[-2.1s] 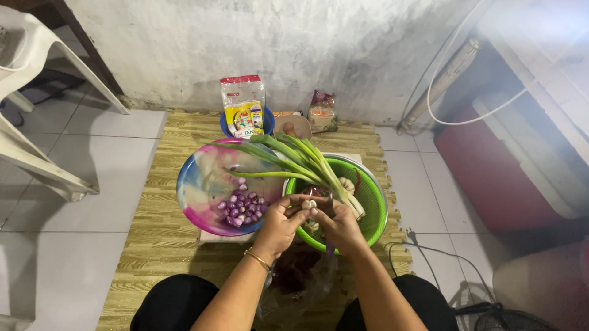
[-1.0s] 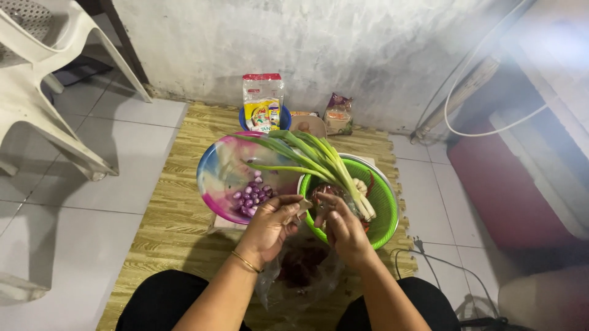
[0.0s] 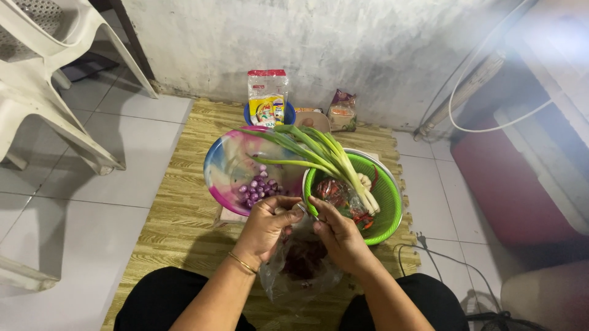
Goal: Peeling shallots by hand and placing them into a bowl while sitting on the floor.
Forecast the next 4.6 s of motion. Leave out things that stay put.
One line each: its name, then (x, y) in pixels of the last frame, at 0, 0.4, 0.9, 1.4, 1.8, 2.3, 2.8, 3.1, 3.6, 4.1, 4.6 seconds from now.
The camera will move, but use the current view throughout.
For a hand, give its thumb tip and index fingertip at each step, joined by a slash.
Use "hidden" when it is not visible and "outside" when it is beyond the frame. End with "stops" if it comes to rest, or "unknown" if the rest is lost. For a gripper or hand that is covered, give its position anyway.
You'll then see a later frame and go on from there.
small knife with purple handle: (313, 215) (312, 217) (315, 213) (315, 214) (316, 214) (325, 200) (314, 220) (310, 222) (309, 223) (309, 221) (310, 217)
left hand: (299, 214)/(298, 202) (302, 217)/(301, 206) (308, 215)/(306, 205) (310, 209)/(304, 204) (315, 220)/(304, 201) (312, 225)/(308, 203) (298, 209)/(292, 191) (304, 216)/(296, 197) (304, 220)/(298, 200) (303, 219)/(298, 201) (305, 214)/(298, 201)
right hand: (318, 227)/(311, 201) (317, 227)/(306, 210) (321, 221)/(312, 212) (322, 221)/(313, 211) (323, 220)/(314, 211) (341, 207)/(333, 196) (333, 224)/(318, 217) (323, 229)/(316, 223) (319, 230)/(308, 210) (321, 228)/(308, 212) (321, 224)/(308, 210)

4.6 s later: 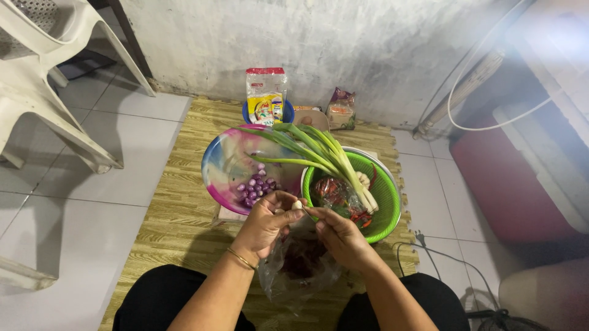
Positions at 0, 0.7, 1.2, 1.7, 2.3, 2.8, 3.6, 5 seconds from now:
small knife with purple handle: (309, 215) (315, 219) (309, 224) (313, 219) (312, 220) (315, 221) (321, 224) (304, 220)
small garlic clove: (297, 205) (296, 209) (299, 212) (301, 213) (304, 214) (303, 215) (308, 226) (296, 207)
left hand: (304, 212)/(296, 198) (301, 218)/(295, 201) (305, 225)/(298, 206) (304, 222)/(301, 206) (308, 223)/(307, 208) (309, 220)/(308, 208) (304, 227)/(309, 214) (298, 220)/(300, 202)
right hand: (320, 222)/(307, 208) (327, 229)/(316, 220) (320, 229)/(306, 213) (321, 225)/(312, 211) (321, 226)/(313, 207) (322, 222)/(311, 212) (329, 228)/(315, 220) (312, 225)/(304, 203)

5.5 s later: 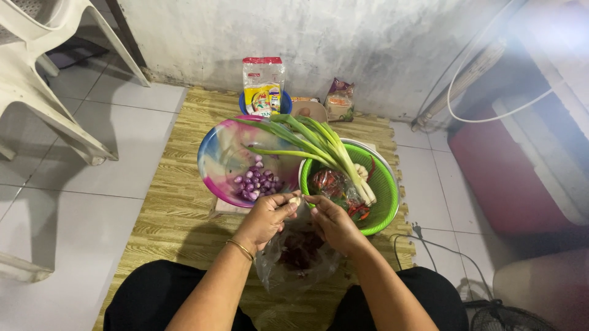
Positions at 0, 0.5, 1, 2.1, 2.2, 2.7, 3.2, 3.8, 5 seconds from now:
small knife with purple handle: (307, 204) (311, 200) (302, 211) (302, 201) (297, 197) (296, 187) (300, 193) (314, 191) (300, 194)
small garlic clove: (294, 200) (293, 199) (281, 194) (285, 196) (281, 194) (271, 179) (279, 168) stops
plump garlic clove: hidden hidden hidden hidden hidden hidden (270, 181) (290, 184) (290, 183)
left hand: (295, 206)/(299, 197) (291, 205)/(296, 191) (282, 195)/(281, 189) (287, 193)/(285, 195) (281, 192)/(280, 193) (266, 201)/(263, 181) (276, 184)/(268, 178) (290, 189)/(288, 177) (292, 190)/(285, 178)
right hand: (316, 210)/(306, 198) (321, 206)/(311, 194) (312, 223)/(302, 213) (284, 207)/(287, 195) (283, 199)/(284, 198) (284, 187)/(281, 186) (275, 200)/(280, 185) (293, 195)/(296, 188) (306, 201)/(298, 183)

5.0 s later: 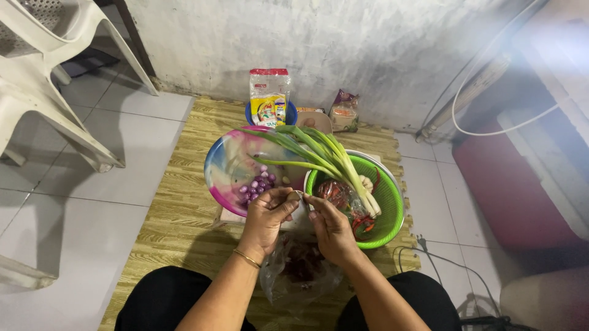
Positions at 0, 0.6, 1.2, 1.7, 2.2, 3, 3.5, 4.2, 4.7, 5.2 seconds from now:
small knife with purple handle: (306, 207) (308, 208) (312, 207) (309, 211) (315, 209) (321, 208) (325, 197) (301, 225) (296, 228) (305, 223)
plump garlic clove: (296, 196) (297, 200) (302, 204) (300, 202) (306, 207) (311, 211) (311, 218) (289, 196) stops
left hand: (298, 202)/(291, 190) (300, 206)/(295, 197) (307, 209)/(301, 198) (300, 206)/(297, 197) (306, 211)/(302, 200) (314, 223)/(312, 204) (312, 227)/(316, 207) (290, 206)/(287, 182) (287, 205)/(284, 185) (291, 208)/(287, 187)
right hand: (312, 214)/(304, 196) (315, 219)/(306, 199) (319, 213)/(309, 197) (319, 220)/(309, 202) (322, 217)/(314, 204) (332, 214)/(322, 204) (343, 204)/(337, 194) (313, 234)/(304, 224) (305, 242)/(302, 236) (312, 229)/(308, 223)

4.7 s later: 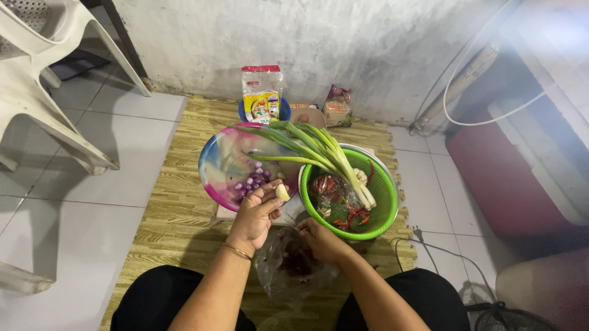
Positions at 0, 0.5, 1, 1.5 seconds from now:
small knife with purple handle: (293, 223) (301, 218) stops
plump garlic clove: (282, 192) (286, 193) (295, 201) (294, 204)
left hand: (282, 201)/(279, 181) (286, 203)/(282, 183) (297, 213)/(295, 192) (297, 214)/(296, 195)
right hand: (302, 237)/(299, 231) (308, 224)/(304, 218) (311, 218)/(303, 201) (311, 223)/(301, 207)

